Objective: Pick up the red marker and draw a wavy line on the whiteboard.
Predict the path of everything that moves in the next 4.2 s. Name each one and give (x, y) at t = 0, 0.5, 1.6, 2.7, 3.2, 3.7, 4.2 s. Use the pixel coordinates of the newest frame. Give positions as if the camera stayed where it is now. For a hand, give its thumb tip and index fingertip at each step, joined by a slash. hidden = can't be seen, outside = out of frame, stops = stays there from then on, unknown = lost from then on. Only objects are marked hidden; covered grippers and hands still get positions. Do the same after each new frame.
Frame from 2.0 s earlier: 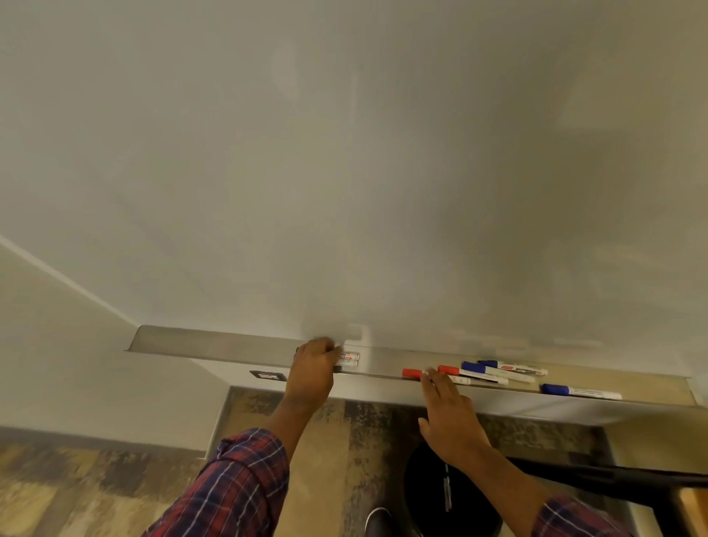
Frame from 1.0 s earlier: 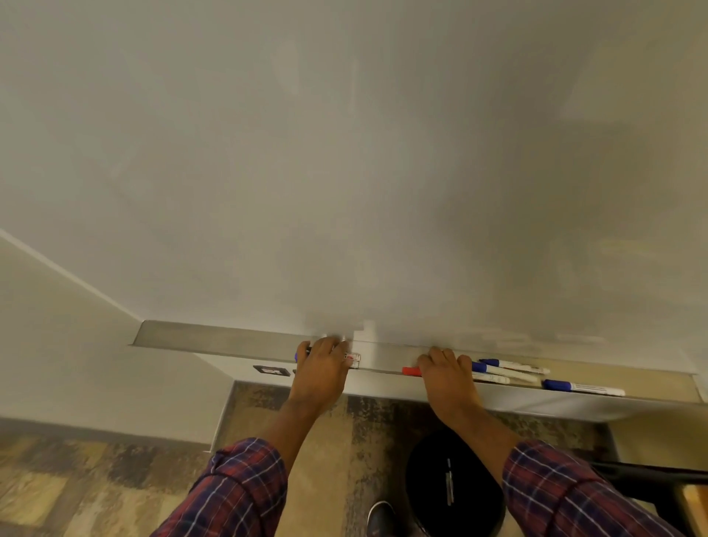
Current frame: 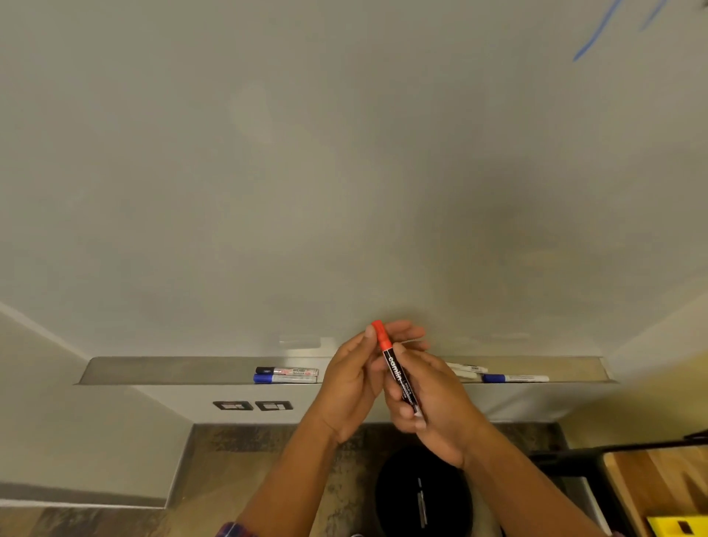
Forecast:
red marker: (398, 373) (469, 375) (596, 341) hidden hidden hidden outside
red marker cap: (381, 334) (447, 325) (460, 268) hidden outside outside outside
left hand: (376, 326)/(409, 324) (445, 311)/(468, 335) (463, 252)/(503, 242) unknown
right hand: (397, 345)/(377, 368) (459, 334)/(446, 367) (575, 305)/(562, 287) unknown

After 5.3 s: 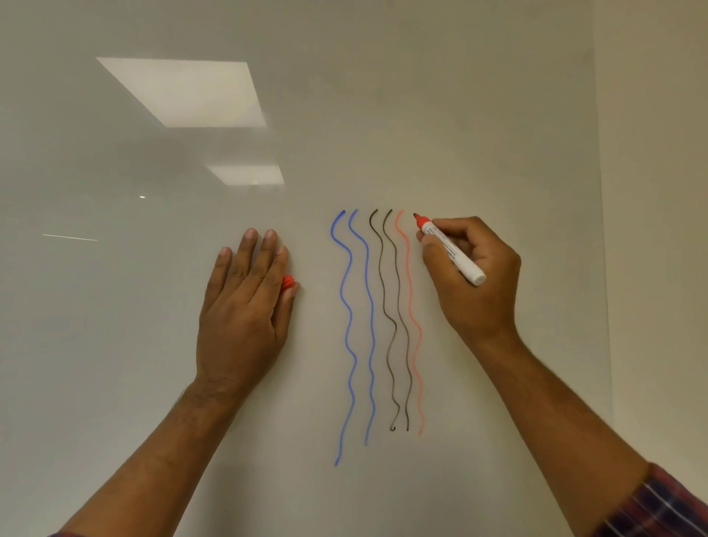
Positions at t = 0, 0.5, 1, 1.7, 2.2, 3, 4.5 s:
red marker: (450, 249) (446, 239) (461, 321) (474, 472) outside outside outside
red marker cap: (288, 282) (288, 285) (287, 285) (330, 396) outside outside outside
left hand: (282, 281)/(269, 244) (284, 282)/(270, 246) (284, 283)/(272, 248) (333, 406)/(338, 369) (337, 531)/(360, 528) outside outside
right hand: (432, 238)/(431, 231) (430, 228)/(428, 218) (441, 314)/(438, 296) (452, 463)/(449, 447) outside/(454, 535) outside outside

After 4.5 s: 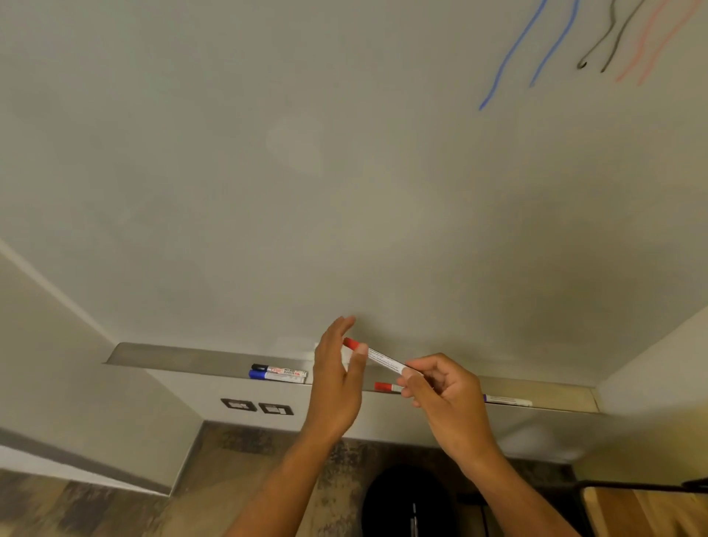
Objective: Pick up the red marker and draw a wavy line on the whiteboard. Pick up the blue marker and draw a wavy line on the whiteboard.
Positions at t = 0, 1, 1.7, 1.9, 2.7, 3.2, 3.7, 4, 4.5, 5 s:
red marker: (383, 360) (286, 354) (281, 363) stops
blue marker: (500, 400) (500, 400) (500, 400) (500, 400) (500, 400) (496, 400) (491, 396) (479, 390) (448, 383) (444, 370)
red marker cap: (352, 344) (265, 351) (259, 360) stops
blue marker cap: hidden (475, 396) (475, 396) (475, 396) (475, 396) (479, 399) (472, 389) (469, 363) (433, 344) (434, 333)
left hand: (361, 343)/(361, 322) (290, 371)/(298, 361) (278, 396)/(289, 366) (287, 382)/(294, 363) (367, 398)/(361, 378) (368, 409)/(359, 377) (373, 403)/(359, 375) (391, 379)/(384, 363) (426, 329)/(456, 337) (428, 312)/(460, 336)
right hand: (404, 372)/(401, 370) (329, 400)/(340, 378) (339, 413)/(344, 381) (339, 415)/(344, 380) (431, 412)/(433, 385) (503, 413)/(498, 395) (499, 399)/(492, 397) (481, 390)/(472, 387) (452, 373)/(425, 370) (445, 349)/(420, 359)

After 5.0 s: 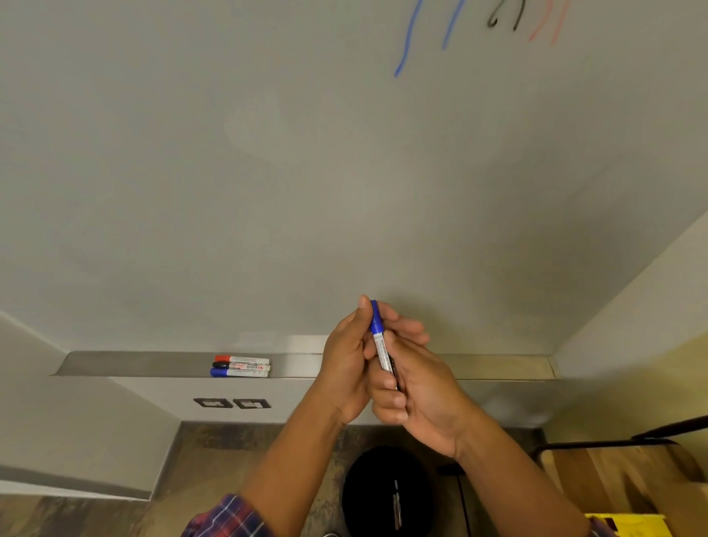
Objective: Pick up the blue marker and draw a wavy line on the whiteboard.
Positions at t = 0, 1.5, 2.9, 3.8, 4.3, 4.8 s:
blue marker: (385, 353) (459, 178) hidden outside (685, 44) hidden
blue marker cap: (376, 317) (344, 139) outside outside stops
left hand: (366, 297)/(398, 318) (351, 127)/(376, 114) outside outside outside outside
right hand: (383, 332)/(358, 344) (466, 169)/(475, 104) unknown

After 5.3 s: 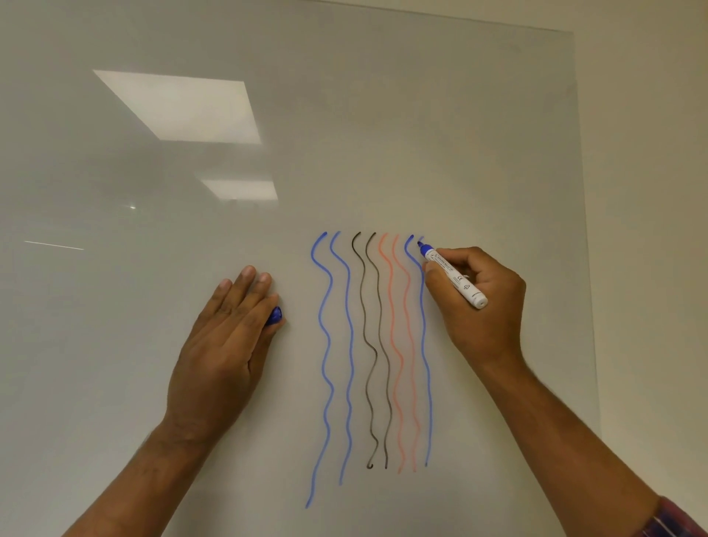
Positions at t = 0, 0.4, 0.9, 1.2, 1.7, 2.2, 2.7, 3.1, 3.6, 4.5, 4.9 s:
blue marker: (454, 276) (481, 365) (503, 504) (508, 528) outside outside outside outside outside outside outside
blue marker cap: (273, 316) (270, 317) (277, 364) (326, 453) outside outside outside outside outside outside outside
left hand: (268, 319)/(260, 288) (268, 322)/(261, 288) (284, 378)/(284, 342) (336, 458)/(342, 440) outside/(380, 534) outside outside outside outside outside outside
right hand: (434, 265)/(433, 259) (454, 356)/(453, 349) (462, 481)/(470, 471) (466, 496)/(469, 493) outside outside outside outside outside outside outside

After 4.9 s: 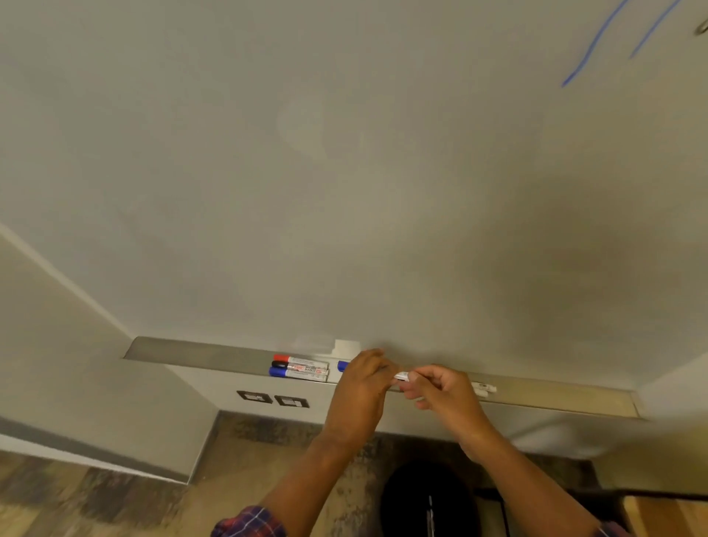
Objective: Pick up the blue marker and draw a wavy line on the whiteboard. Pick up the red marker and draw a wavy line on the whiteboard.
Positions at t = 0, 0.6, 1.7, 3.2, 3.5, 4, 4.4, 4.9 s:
blue marker: (382, 373) (360, 376) (353, 381) stops
red marker: (431, 390) (431, 390) (431, 390) (418, 391) (431, 365) (468, 379) (492, 388) (490, 391)
blue marker cap: (344, 367) (335, 373) (336, 379) stops
left hand: (389, 387)/(397, 371) (369, 396)/(375, 381) (394, 390)/(389, 370) (388, 407)/(389, 374) (400, 361)/(400, 352) (451, 326)/(483, 332) (483, 331)/(514, 342) (478, 332)/(503, 353)
right hand: (411, 377)/(405, 375) (415, 422)/(421, 389) (419, 415)/(423, 386) (429, 398)/(417, 378) (430, 366)/(425, 358) (476, 361)/(455, 367) (498, 361)/(481, 385) (503, 366)/(475, 359)

